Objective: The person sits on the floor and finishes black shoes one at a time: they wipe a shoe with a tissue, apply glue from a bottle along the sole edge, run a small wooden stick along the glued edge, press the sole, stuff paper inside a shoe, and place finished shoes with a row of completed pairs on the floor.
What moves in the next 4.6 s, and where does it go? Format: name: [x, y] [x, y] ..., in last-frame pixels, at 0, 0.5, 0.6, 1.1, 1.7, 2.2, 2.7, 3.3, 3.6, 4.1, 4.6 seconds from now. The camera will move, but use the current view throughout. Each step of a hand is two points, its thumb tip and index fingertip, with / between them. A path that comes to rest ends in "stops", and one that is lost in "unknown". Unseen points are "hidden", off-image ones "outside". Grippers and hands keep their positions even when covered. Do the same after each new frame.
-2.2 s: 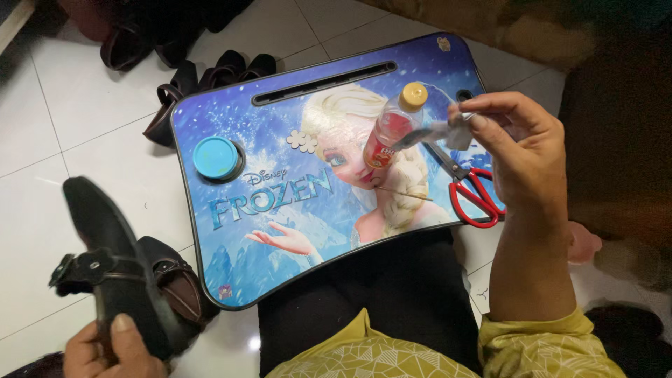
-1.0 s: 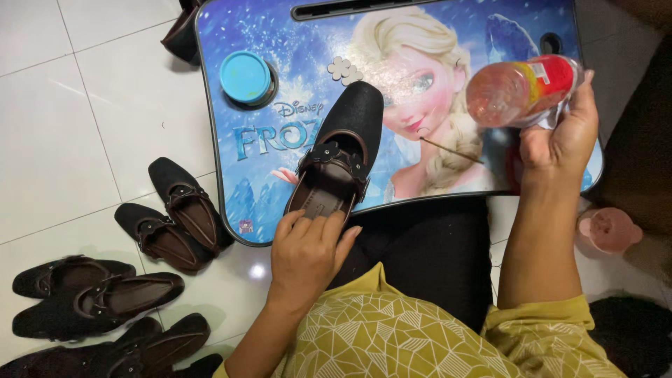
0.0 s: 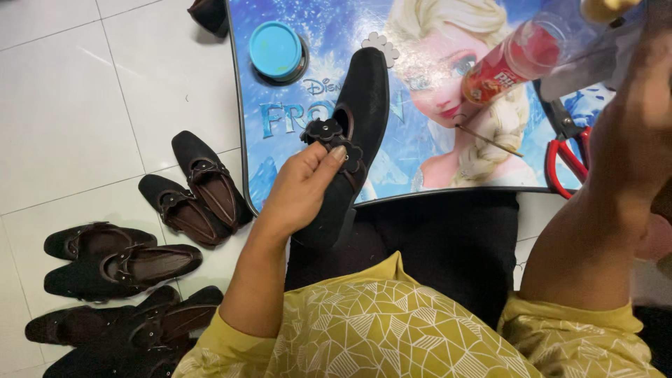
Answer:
black shoe with flower strap: [346, 147] [349, 149] [346, 148] [356, 145] [357, 145] [352, 145] [345, 147] [356, 148] [359, 149] [376, 150] [379, 152]
white wiping tissue: [588, 69] [362, 146] [369, 171] [352, 184] [340, 227] [366, 225] [385, 163] [382, 197] [358, 253] [444, 214] [438, 219]
left hand: [341, 149]/[345, 166] [340, 152]/[351, 155] [337, 151]/[349, 158] [352, 150]/[352, 177] [353, 148]/[356, 174] [347, 148]/[361, 164] [332, 149]/[351, 161] [351, 182]/[357, 188] [372, 190]/[371, 180] [427, 230]/[417, 210] [424, 242]/[430, 220]
right hand: [640, 61]/[625, 39] [371, 157]/[361, 137] [384, 166]/[371, 148] [357, 203]/[347, 193] [354, 230]/[341, 224] [341, 262]/[325, 254] [393, 117]/[393, 108] [390, 215]/[384, 202] [380, 265]/[367, 256] [476, 212]/[473, 180] [431, 232]/[437, 207]

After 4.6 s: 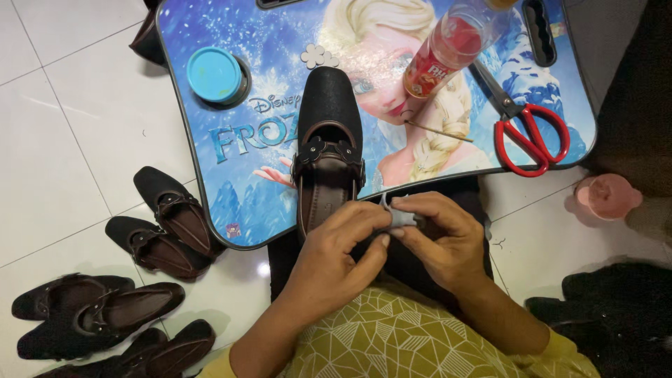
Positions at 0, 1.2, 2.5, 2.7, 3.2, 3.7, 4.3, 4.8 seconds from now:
black shoe with flower strap: [329, 161] [350, 162] [315, 166] [246, 131] [307, 154] [333, 149] [336, 175] [345, 191]
white wiping tissue: [400, 217] hidden [392, 222] [410, 234] [385, 226] [359, 217] [396, 202] [367, 180]
left hand: [387, 242]/[390, 220] [305, 213]/[352, 208] [211, 211]/[272, 190] [210, 204]/[270, 171] [256, 222]/[294, 199] [305, 211]/[306, 191] [316, 238]/[302, 217] [319, 249]/[309, 230]
right hand: [397, 230]/[399, 204] [353, 257]/[350, 253] [411, 214]/[402, 210] [408, 215]/[402, 207] [325, 219]/[317, 204] [351, 223]/[349, 210] [383, 200]/[385, 189] [343, 181]/[345, 171]

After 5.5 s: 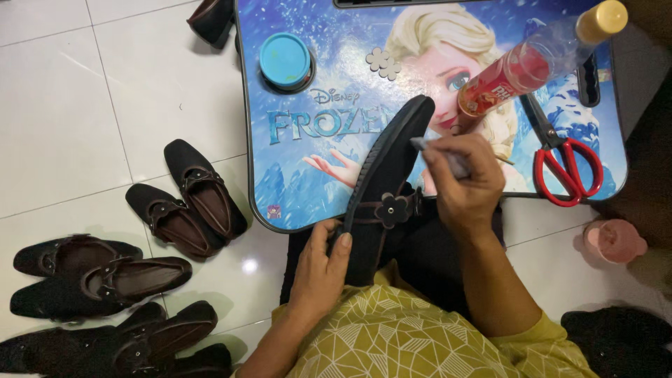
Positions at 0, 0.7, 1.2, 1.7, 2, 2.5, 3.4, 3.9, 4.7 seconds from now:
black shoe with flower strap: [382, 194] [352, 240] [345, 235] [342, 228] [343, 231] [345, 231] [320, 227] [316, 229] [354, 232]
white wiping tissue: [443, 158] [414, 191] [406, 163] [389, 158] [412, 160] [404, 145] [643, 8] [592, 73] [653, 110]
plastic bottle with red label and yellow cap: [527, 67] [527, 67] [527, 67] [527, 67] [527, 67] [527, 67] [527, 67] [521, 71] [555, 88]
left hand: [345, 238]/[338, 226] [316, 257]/[339, 233] [305, 241]/[335, 243] [301, 233]/[336, 236] [300, 232]/[334, 228] [302, 231]/[333, 230] [292, 246]/[301, 240] [290, 254]/[294, 255] [348, 179]/[321, 118]
right hand: [425, 152]/[434, 143] [411, 165]/[403, 168] [387, 155]/[390, 153] [383, 158]/[385, 152] [405, 155]/[403, 153] [392, 145]/[397, 140] outside [557, 48]/[605, 14] [634, 82]/[662, 76]

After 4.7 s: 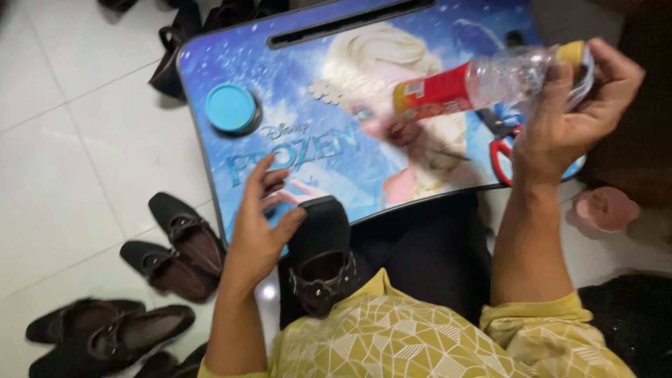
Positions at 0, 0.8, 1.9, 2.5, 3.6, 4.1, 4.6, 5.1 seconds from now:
black shoe with flower strap: [321, 257] [339, 267] [337, 265] [333, 258] [331, 247] [335, 255] [337, 254] [342, 265]
white wiping tissue: [578, 89] [358, 244] [369, 229] [355, 193] hidden [373, 219] [368, 225] [360, 256]
plastic bottle with red label and yellow cap: [488, 82] [436, 78] stops
left hand: [305, 208]/[272, 154] [345, 269]/[330, 230] [342, 260]/[324, 227] [280, 186]/[311, 181] [305, 193]/[331, 183] [266, 296]/[269, 295] [349, 295]/[323, 264] [351, 311]/[316, 265]
right hand: [553, 66]/[578, 56] [369, 236]/[364, 222] [368, 220]/[366, 210] [361, 187]/[355, 174] [326, 259]/[312, 254] [378, 202]/[374, 193] [383, 215]/[368, 212] [378, 251]/[367, 244]

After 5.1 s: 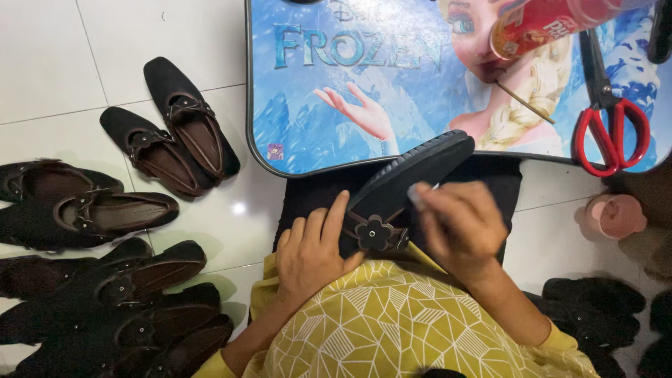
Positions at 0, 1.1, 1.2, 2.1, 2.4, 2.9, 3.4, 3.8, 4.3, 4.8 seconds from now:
black shoe with flower strap: [397, 197] [405, 203] [405, 201] [397, 158] stops
white wiping tissue: [418, 193] [469, 184] [511, 159] [571, 136] stops
small wooden stick: [525, 102] [525, 102] [525, 102] [437, 151] [409, 155] [409, 159] [411, 161] [405, 166] stops
left hand: [364, 248]/[345, 192] [359, 253]/[353, 192] [355, 255]/[351, 191] [345, 203]/[333, 143] [341, 205]/[334, 144] [339, 205]/[335, 146] [341, 205]/[334, 146] [340, 213]/[335, 147] stops
right hand: [425, 194]/[422, 183] [485, 161]/[490, 150] [540, 137]/[544, 123] [456, 172]/[464, 159] [427, 175]/[430, 161] [430, 177]/[428, 163] [428, 179]/[432, 165] [425, 181]/[424, 167] stops

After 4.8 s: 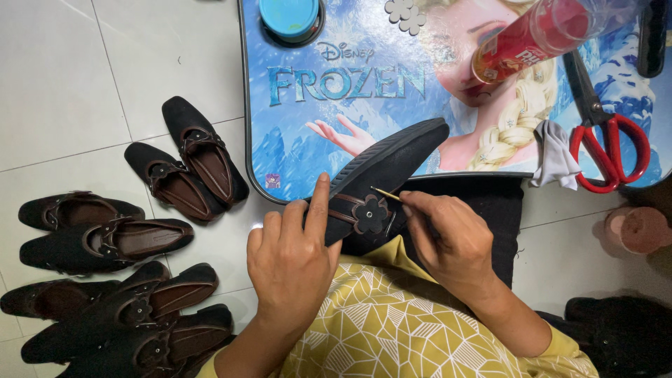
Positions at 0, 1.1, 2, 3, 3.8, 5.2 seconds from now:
black shoe with flower strap: [372, 187] [363, 184] [375, 200] [335, 151] [351, 142] [383, 162]
white wiping tissue: [555, 155] [555, 155] [555, 155] [553, 148] [546, 178] [425, 216]
small wooden stick: [387, 194] [397, 177] [460, 125] [468, 130] stops
left hand: [334, 240]/[324, 177] [327, 240]/[313, 173] [346, 220]/[334, 196] [328, 196]/[317, 206] [329, 187]/[348, 164] [370, 191]/[379, 189]
right hand: [410, 204]/[412, 193] [415, 193]/[417, 181] [467, 134]/[467, 123] [567, 141]/[569, 130] [557, 154]/[555, 154] [406, 206]/[418, 199]

